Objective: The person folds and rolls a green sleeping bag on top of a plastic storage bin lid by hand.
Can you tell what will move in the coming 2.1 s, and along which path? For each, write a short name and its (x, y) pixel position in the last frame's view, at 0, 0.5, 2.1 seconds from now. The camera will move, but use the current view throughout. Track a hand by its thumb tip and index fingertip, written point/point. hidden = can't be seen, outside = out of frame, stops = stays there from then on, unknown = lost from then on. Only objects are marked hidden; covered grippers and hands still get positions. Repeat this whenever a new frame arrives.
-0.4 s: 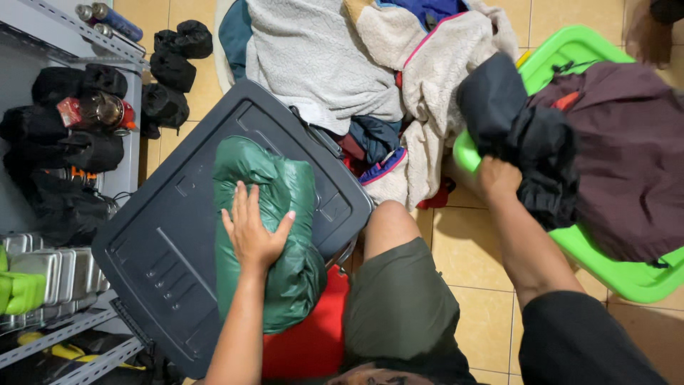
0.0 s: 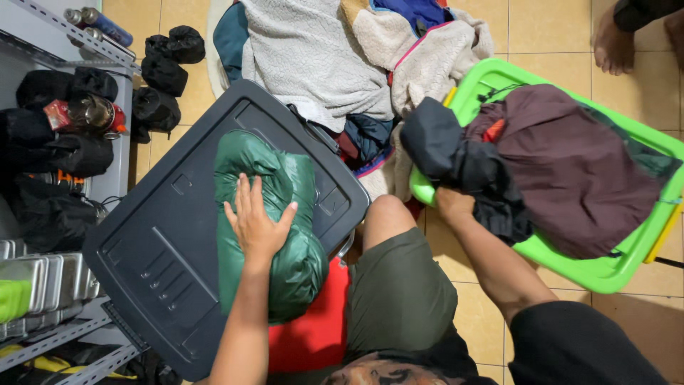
bright green lidded bin with clothes on top: (556, 174) (533, 179) (533, 179)
right hand: (444, 195)/(442, 202) (426, 219)/(438, 202) unknown

